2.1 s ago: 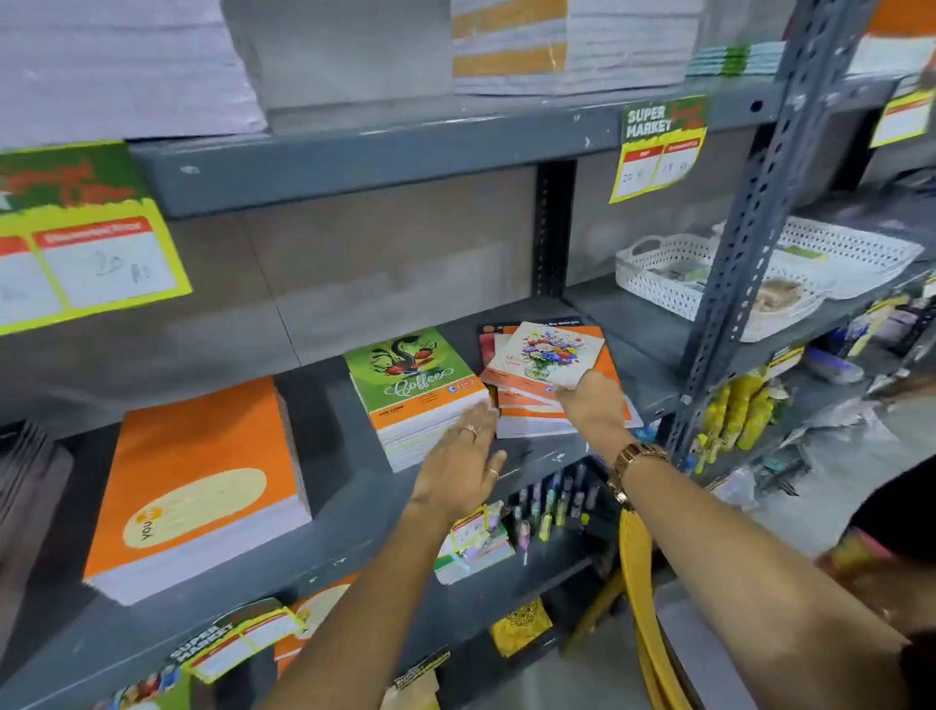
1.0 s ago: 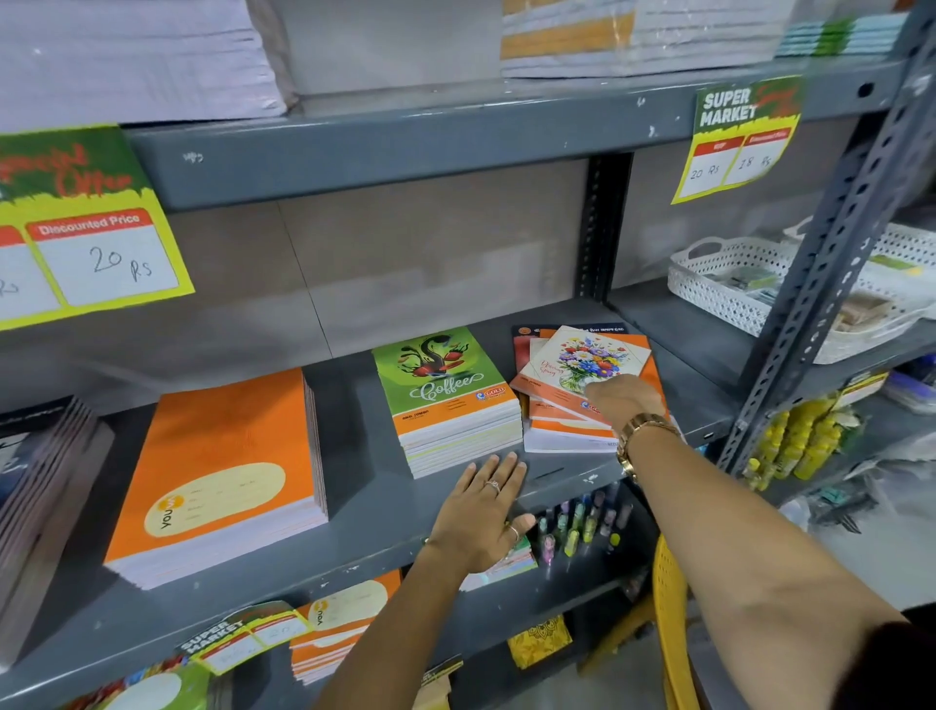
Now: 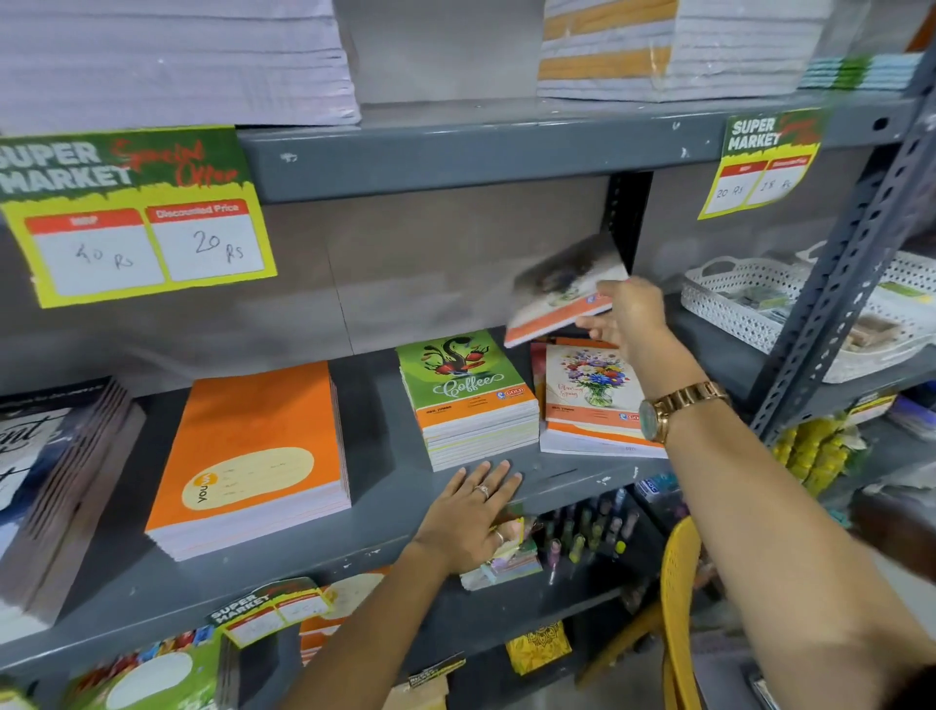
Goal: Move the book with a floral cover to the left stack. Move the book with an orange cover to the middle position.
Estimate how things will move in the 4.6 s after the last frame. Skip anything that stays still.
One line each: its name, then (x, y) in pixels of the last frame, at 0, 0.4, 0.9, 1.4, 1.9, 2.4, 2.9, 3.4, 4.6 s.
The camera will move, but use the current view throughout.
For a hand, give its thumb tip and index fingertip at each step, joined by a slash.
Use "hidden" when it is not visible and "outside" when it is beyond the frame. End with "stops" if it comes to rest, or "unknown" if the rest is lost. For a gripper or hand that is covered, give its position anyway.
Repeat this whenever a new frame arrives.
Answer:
floral cover notebook: (567, 288) (460, 370) (466, 375) (466, 375) (466, 375) hidden hidden hidden hidden
floral cover notebook: (594, 385) (594, 385) (596, 381) (597, 380) (568, 284) (460, 371) stops
orange cover notebook: (597, 426) (597, 426) (597, 426) (597, 426) (597, 426) (597, 426) (609, 387) (613, 386) (377, 360)
left hand: (514, 520)/(519, 467) (508, 523)/(508, 470) (539, 505)/(533, 453) (552, 501)/(542, 446) (524, 521)/(519, 465) (504, 532)/(497, 474) (542, 509)/(532, 457) (573, 465)/(548, 434) (311, 431)/(312, 429)
right hand: (599, 293)/(598, 294) (505, 388)/(508, 397) (601, 410)/(645, 423) (638, 405)/(643, 418) (632, 295)/(625, 297) (509, 377)/(529, 388) (617, 428)/(677, 427) (655, 427)/(665, 432) (441, 403)/(440, 389)

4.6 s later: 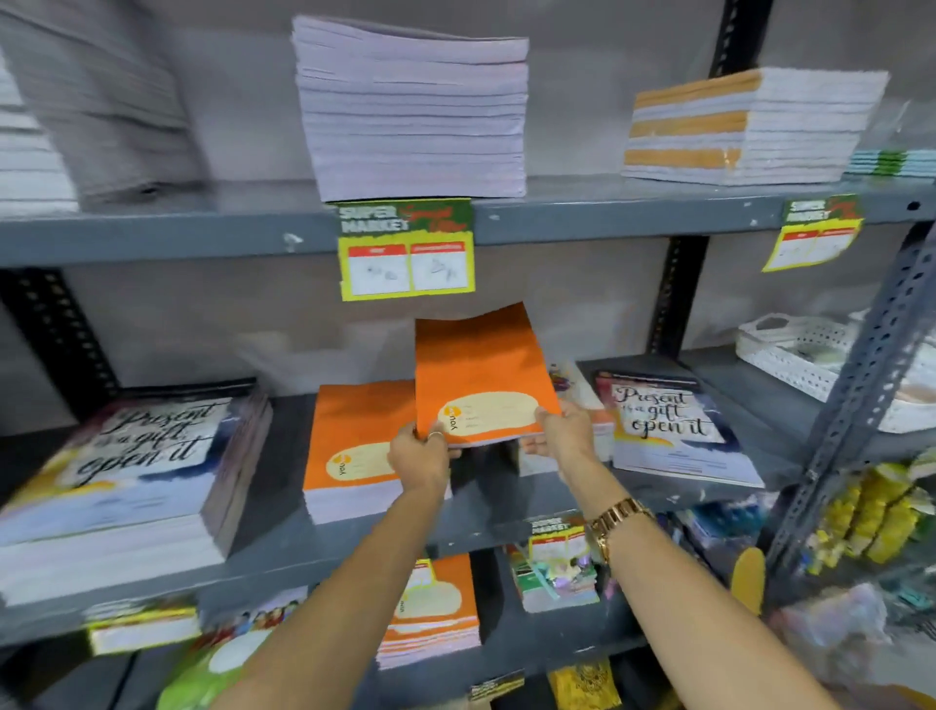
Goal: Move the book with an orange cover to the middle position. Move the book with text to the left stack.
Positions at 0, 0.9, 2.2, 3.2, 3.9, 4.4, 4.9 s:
orange cover notebook: (481, 375) (377, 425) (375, 434) stops
"Present is a gift" text notebook: (673, 423) (673, 423) (678, 418) (682, 346) (286, 381) (134, 435) (122, 450)
left hand: (436, 424)/(433, 424) (373, 424)/(359, 418) (638, 446)/(622, 460) (601, 417)/(613, 410) (210, 458)/(207, 457) outside (0, 512)/(13, 493)
right hand: (538, 411)/(536, 401) (480, 404)/(488, 401) (741, 462)/(747, 479) (782, 389)/(774, 384) (376, 410)/(366, 415) (210, 470)/(241, 463) (171, 485)/(209, 442)

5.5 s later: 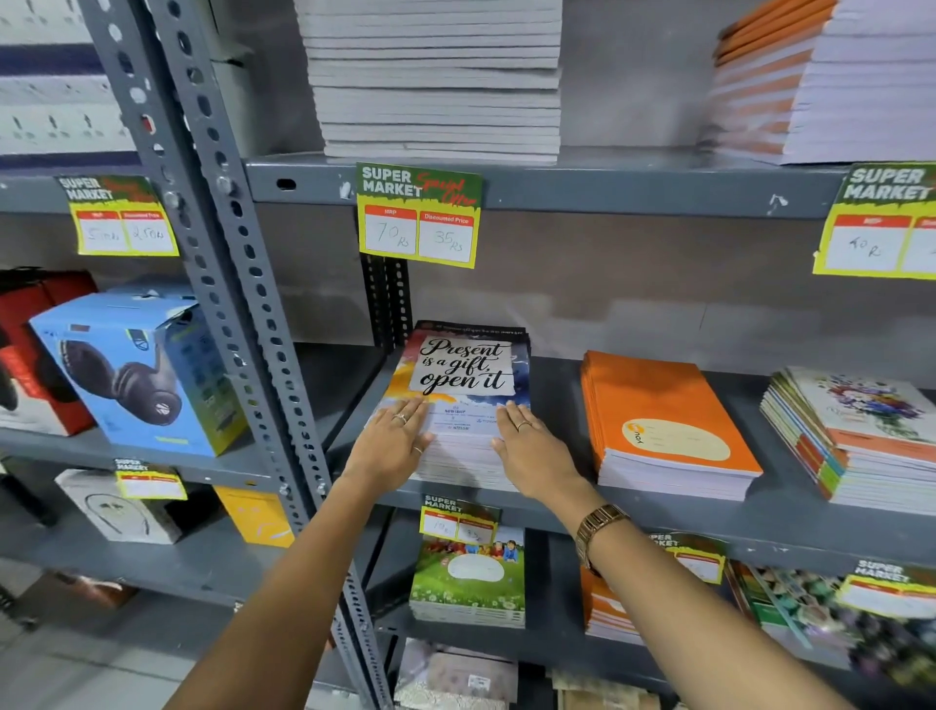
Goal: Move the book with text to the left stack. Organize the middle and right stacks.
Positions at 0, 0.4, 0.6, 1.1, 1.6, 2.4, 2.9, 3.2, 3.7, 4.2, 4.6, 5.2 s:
left hand: (430, 430)/(423, 396) (426, 429)/(426, 396) (426, 429)/(426, 396) (446, 433)/(435, 394) (585, 433)/(573, 388) (622, 450)/(625, 412) (602, 455)/(626, 413) (610, 455)/(628, 415) (702, 452)/(691, 404) (849, 457)/(822, 413) (858, 451)/(830, 411) (839, 471)/(826, 414)
right hand: (494, 433)/(501, 397) (492, 434)/(499, 400) (493, 433)/(500, 399) (526, 441)/(547, 399) (674, 451)/(684, 410) (707, 457)/(695, 424) (703, 465)/(692, 430) (710, 463)/(698, 425) (841, 470)/(863, 424) outside/(931, 422) outside/(929, 427) outside/(915, 422)

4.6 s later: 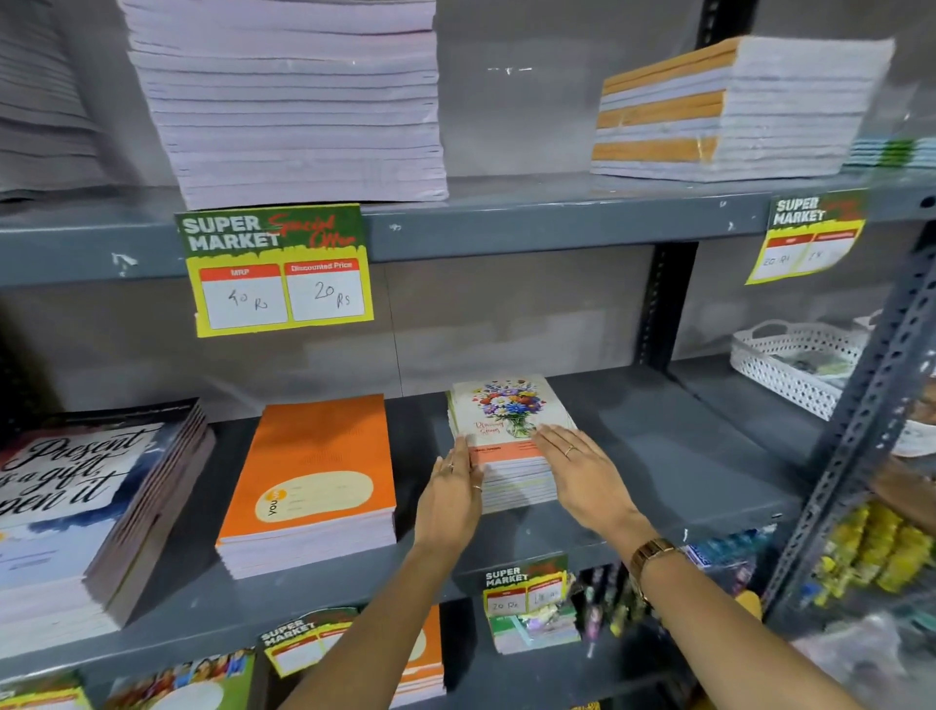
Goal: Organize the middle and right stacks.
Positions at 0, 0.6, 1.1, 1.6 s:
left hand: (476, 463)/(458, 427) (473, 485)/(457, 431) (480, 472)/(470, 434) (474, 474)/(473, 438)

